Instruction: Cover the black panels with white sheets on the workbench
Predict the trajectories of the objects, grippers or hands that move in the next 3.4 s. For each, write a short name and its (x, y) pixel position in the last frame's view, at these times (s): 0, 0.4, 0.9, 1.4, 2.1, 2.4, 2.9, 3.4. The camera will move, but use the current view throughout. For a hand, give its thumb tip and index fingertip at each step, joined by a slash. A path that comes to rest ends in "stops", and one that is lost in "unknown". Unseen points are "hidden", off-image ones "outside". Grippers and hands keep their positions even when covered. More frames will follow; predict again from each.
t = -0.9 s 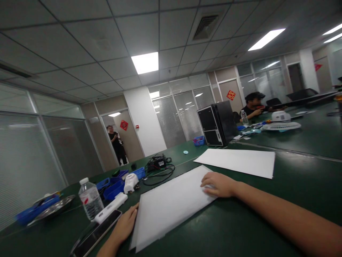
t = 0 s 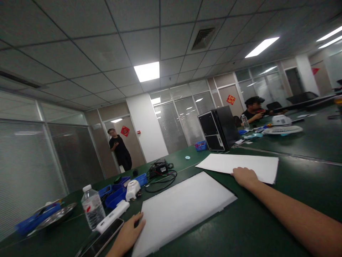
white sheet: (239, 166) (197, 170) (180, 200) (176, 207) stops
translucent white sheet: hidden (241, 166) (241, 166) (241, 166) (241, 166) (244, 167) (197, 178) (177, 207)
right hand: (234, 173)/(235, 174) (212, 180)/(209, 180) (207, 211)/(206, 211) (209, 221)/(207, 217) (227, 174)/(224, 166) (235, 172)/(236, 173) (212, 191)/(203, 191) (207, 217)/(200, 213)

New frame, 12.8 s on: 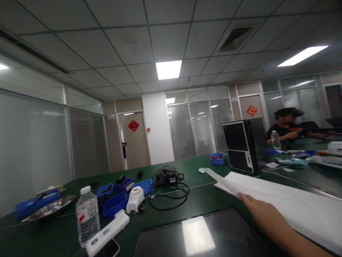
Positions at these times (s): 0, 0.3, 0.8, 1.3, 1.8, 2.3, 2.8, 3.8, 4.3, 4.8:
white sheet: (286, 203) (286, 203) (286, 203) (286, 203) (286, 203) (286, 203) (286, 203) (287, 207) (264, 204) (193, 252)
translucent white sheet: (238, 191) (223, 219) (203, 230) (195, 230) (191, 232) (189, 239) (188, 242) (194, 246) (194, 246) hidden
right hand: (255, 210)/(238, 199) (227, 251)/(212, 243) outside (243, 249)/(230, 237) (240, 236)/(233, 226) (241, 238)/(235, 232) (240, 244)/(233, 238) (264, 212)/(263, 204) (250, 210)/(250, 210) outside

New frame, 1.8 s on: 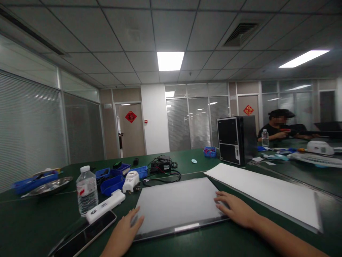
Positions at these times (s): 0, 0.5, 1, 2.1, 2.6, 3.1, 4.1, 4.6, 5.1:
white sheet: (262, 188) (262, 188) (262, 188) (261, 189) (242, 185) (178, 215) stops
translucent white sheet: hidden hidden hidden hidden (294, 202) (294, 202) (264, 193) stops
translucent white sheet: (179, 204) (177, 209) (176, 211) (181, 214) (181, 214) hidden hidden hidden hidden
left hand: (142, 216)/(139, 207) (138, 213)/(135, 231) (137, 225)/(137, 217) (137, 220)/(137, 215) (138, 221)/(139, 214) (137, 215)/(140, 215) (137, 221)/(139, 214) (137, 222)/(138, 215) (139, 220)/(139, 214)
right hand: (218, 206)/(215, 201) (219, 208)/(216, 205) (218, 211)/(213, 208) (242, 193)/(243, 187) (230, 189)/(230, 190) (201, 239)/(193, 236) (238, 192)/(238, 184) (231, 194)/(240, 194) (232, 193)/(239, 194)

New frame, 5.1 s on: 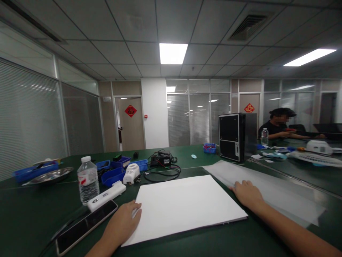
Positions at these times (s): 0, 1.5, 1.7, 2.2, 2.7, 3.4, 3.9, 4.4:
translucent white sheet: (265, 186) (185, 204) (185, 204) (182, 204) (181, 204) (181, 204) (181, 204) hidden
translucent white sheet: (270, 194) (270, 194) (270, 194) (270, 194) (270, 194) (258, 186) (230, 177) (186, 204)
left hand: (140, 210)/(141, 204) (140, 208)/(139, 199) (142, 236)/(143, 204) (138, 243)/(142, 203) (141, 242)/(142, 203) unknown
right hand: (232, 187)/(238, 189) (206, 228)/(193, 217) (206, 227)/(193, 217) (209, 223)/(195, 211) (218, 193)/(215, 193) (240, 187)/(239, 184) (230, 180)/(228, 178) (208, 222)/(198, 209)

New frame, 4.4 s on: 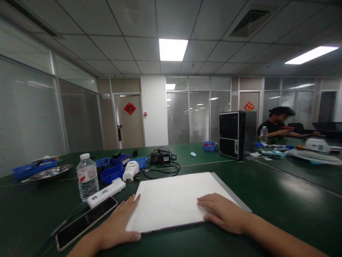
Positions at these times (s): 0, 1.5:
left hand: (139, 237)/(139, 196) (140, 217)/(139, 197)
right hand: (207, 218)/(197, 205) (217, 194)/(217, 187)

